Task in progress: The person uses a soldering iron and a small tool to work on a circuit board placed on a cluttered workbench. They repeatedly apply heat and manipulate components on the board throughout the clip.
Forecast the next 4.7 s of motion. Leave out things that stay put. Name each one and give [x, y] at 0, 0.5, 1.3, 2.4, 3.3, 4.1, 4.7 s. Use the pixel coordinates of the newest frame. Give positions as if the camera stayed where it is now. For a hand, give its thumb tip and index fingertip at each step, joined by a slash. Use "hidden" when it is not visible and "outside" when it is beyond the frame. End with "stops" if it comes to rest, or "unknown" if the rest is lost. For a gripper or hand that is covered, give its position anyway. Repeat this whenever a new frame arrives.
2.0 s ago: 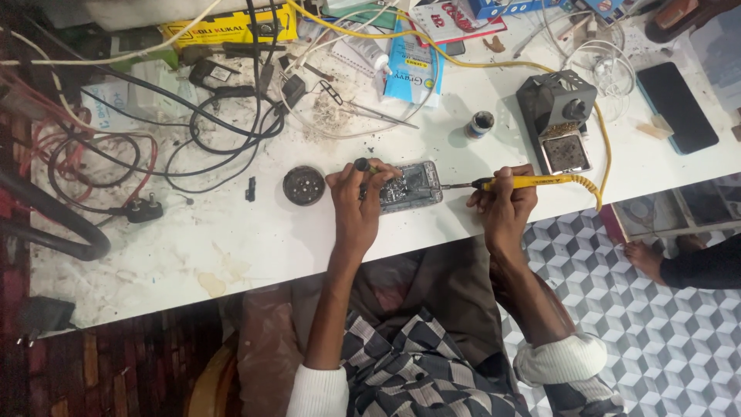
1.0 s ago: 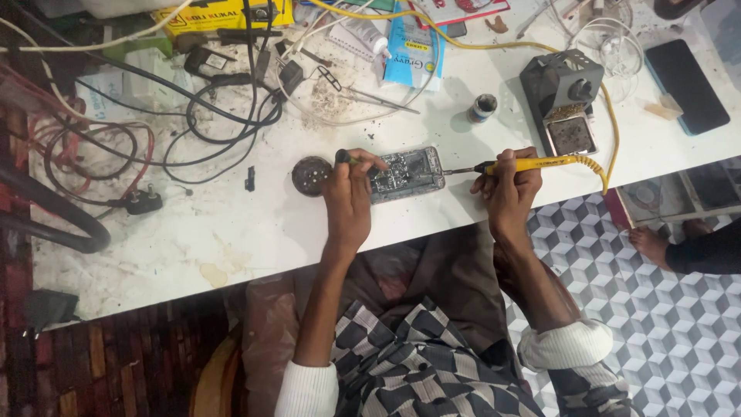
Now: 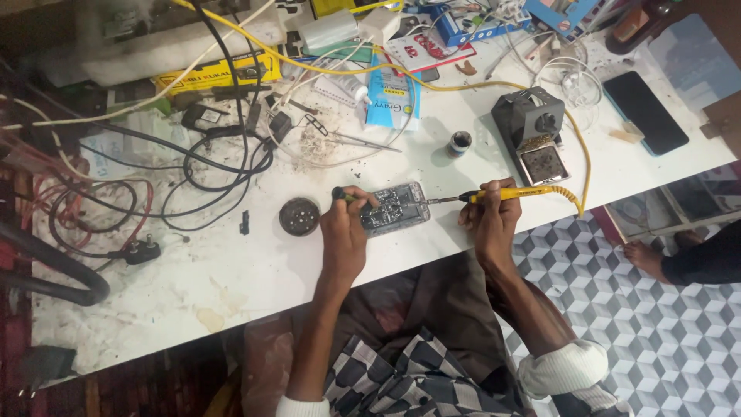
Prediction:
small green and black screwdriver: [346, 196] [347, 194] [350, 198] [359, 199] [357, 198] [356, 189] [361, 185]
left hand: [357, 199]/[365, 197] [357, 195]/[367, 199] [358, 198]/[369, 201] [365, 201]/[374, 202] [363, 202]/[373, 200] [365, 187]/[375, 191] [370, 183]/[377, 186]
right hand: [496, 183]/[485, 190] [490, 174]/[482, 187] [489, 177]/[483, 194] [502, 179]/[488, 187] [500, 181]/[496, 195] [504, 185]/[501, 193] [505, 175]/[498, 189]

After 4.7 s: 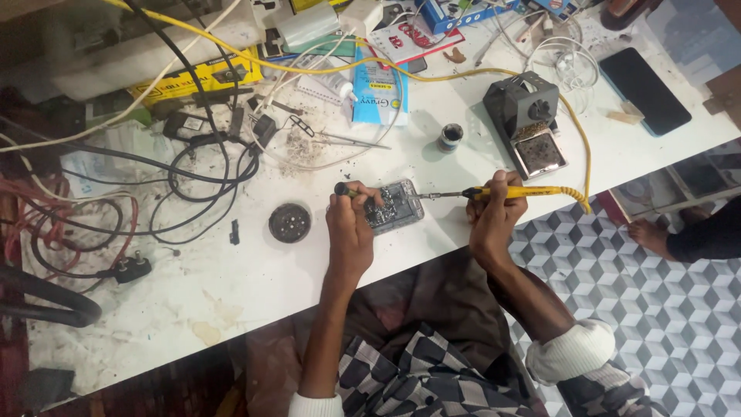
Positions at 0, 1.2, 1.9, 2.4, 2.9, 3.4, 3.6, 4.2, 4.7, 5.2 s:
yellow soldering iron: [492, 192] [501, 178] [506, 174] [501, 186] [500, 181] [489, 187] [487, 190] [482, 184] [473, 186] [464, 187]
small green and black screwdriver: [350, 192] [354, 189] [350, 193] [344, 196] [344, 194] [337, 192] [337, 191] [334, 189] [335, 194] [340, 200]
left hand: [359, 189]/[366, 192] [363, 192]/[370, 195] [359, 194]/[367, 196] [355, 193]/[364, 198] [352, 193]/[361, 195] [346, 192]/[355, 192] [343, 191]/[353, 192] [341, 190]/[352, 193] [343, 200]/[354, 199] [344, 200]/[355, 198]
right hand: [501, 171]/[494, 186] [513, 170]/[503, 176] [516, 170]/[501, 171] [512, 168]/[503, 180] [510, 170]/[500, 176] [501, 175]/[494, 179] [497, 175]/[491, 183] [486, 171]/[473, 181] [476, 174]/[472, 186] [464, 174]/[459, 183]

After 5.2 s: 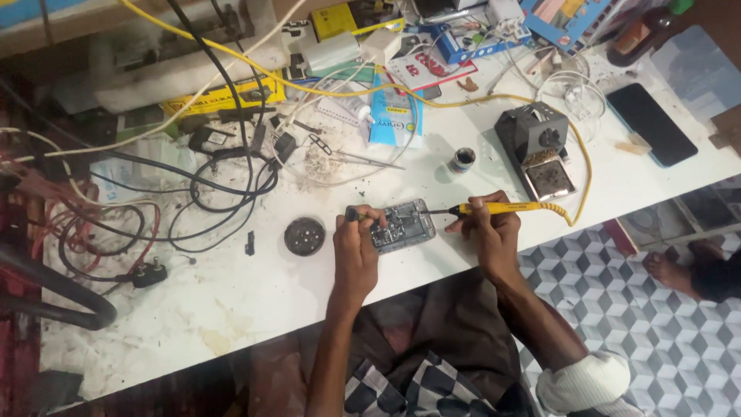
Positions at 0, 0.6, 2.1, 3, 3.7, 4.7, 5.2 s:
yellow soldering iron: [477, 208] [478, 207] [473, 207] [475, 207] [474, 206] [474, 208] [495, 196]
right hand: [477, 196]/[472, 204] [480, 196]/[478, 204] [475, 198]/[471, 207] [474, 196]/[471, 204] [477, 195]/[473, 204] [477, 200]/[472, 205] [501, 192]/[487, 192]

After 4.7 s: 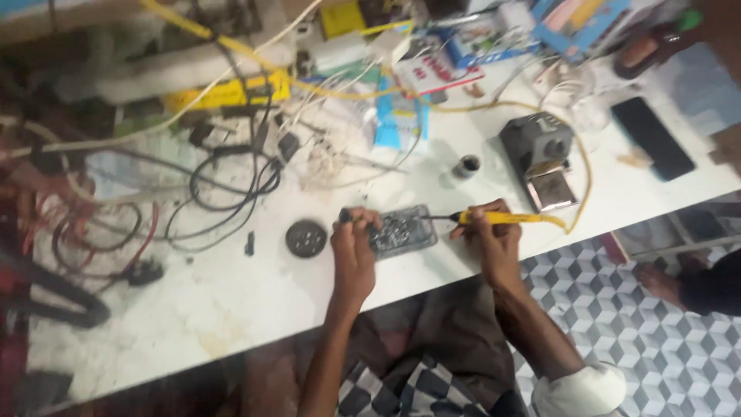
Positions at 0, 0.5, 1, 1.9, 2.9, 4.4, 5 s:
yellow soldering iron: [477, 217] [498, 206] [504, 217] [505, 215] [497, 222] [491, 224] [488, 211]
small green and black screwdriver: [352, 218] [358, 217] [356, 202] [368, 213] [365, 212] [347, 219] [356, 224]
left hand: [361, 219]/[368, 218] [366, 216]/[376, 219] [366, 204]/[379, 205] [377, 211]/[385, 216] [372, 211]/[383, 216] [356, 217]/[366, 219] [362, 227]/[371, 225]
right hand: [480, 209]/[475, 214] [504, 202]/[490, 202] [513, 204]/[504, 213] [522, 200]/[501, 206] [500, 205]/[496, 219] [498, 205]/[491, 220] [495, 195]/[485, 208]

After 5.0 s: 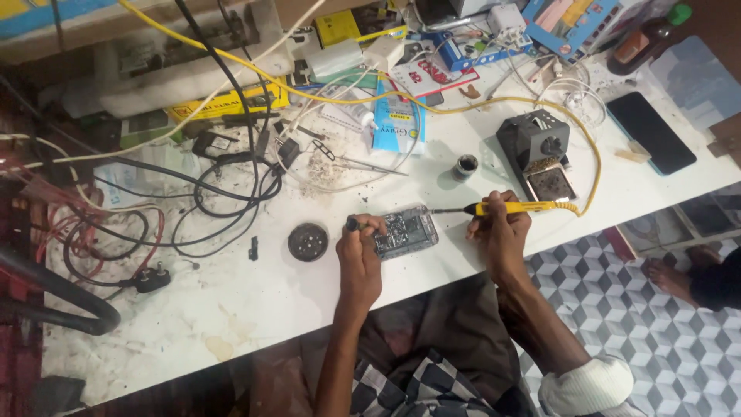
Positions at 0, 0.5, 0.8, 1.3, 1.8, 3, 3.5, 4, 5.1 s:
yellow soldering iron: [491, 208] [479, 207] [476, 209] [476, 209] [502, 216] [499, 221] [497, 216] [495, 217] [495, 222]
small green and black screwdriver: [359, 227] [363, 231] [359, 231] [359, 231] [354, 220] [367, 221] [366, 216] stops
right hand: [498, 193]/[489, 206] [483, 191]/[477, 206] [480, 191]/[474, 207] [483, 195]/[476, 209] [514, 204]/[506, 214] [507, 204]/[497, 218] [506, 202]/[495, 214] [500, 202]/[491, 214] [500, 205]/[489, 218]

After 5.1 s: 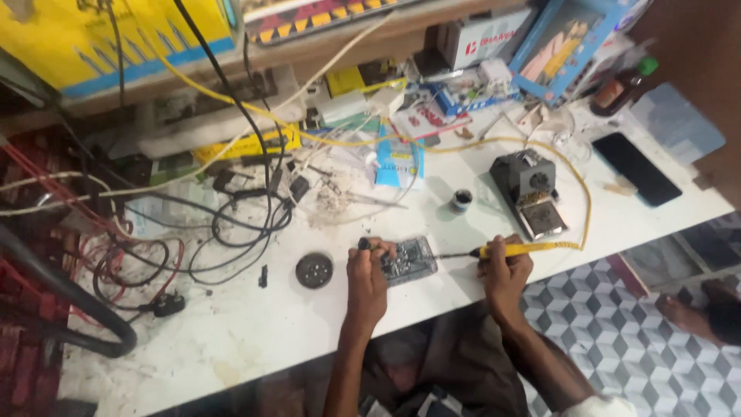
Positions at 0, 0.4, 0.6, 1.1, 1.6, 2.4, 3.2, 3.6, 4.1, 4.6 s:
yellow soldering iron: [496, 251] [492, 248] [491, 250] [497, 240] [474, 238] [467, 241] [484, 234] [498, 241] stops
small green and black screwdriver: [369, 246] [366, 248] [337, 249] [351, 252] stops
left hand: [375, 248]/[384, 248] [371, 249]/[380, 246] [346, 249]/[358, 251] [360, 256]/[367, 253] [361, 255]/[370, 257] [358, 253]/[368, 256] [359, 253]/[368, 256] [358, 254]/[367, 253] [359, 252]/[370, 257] [360, 258]/[367, 256]
right hand: [499, 235]/[490, 248] [496, 233]/[488, 247] [497, 235]/[491, 249] [502, 226]/[496, 236] [478, 224]/[471, 236] [469, 229]/[468, 242] [490, 224]/[483, 233] [503, 227]/[498, 237] [494, 228]/[489, 241] [497, 230]/[491, 242]

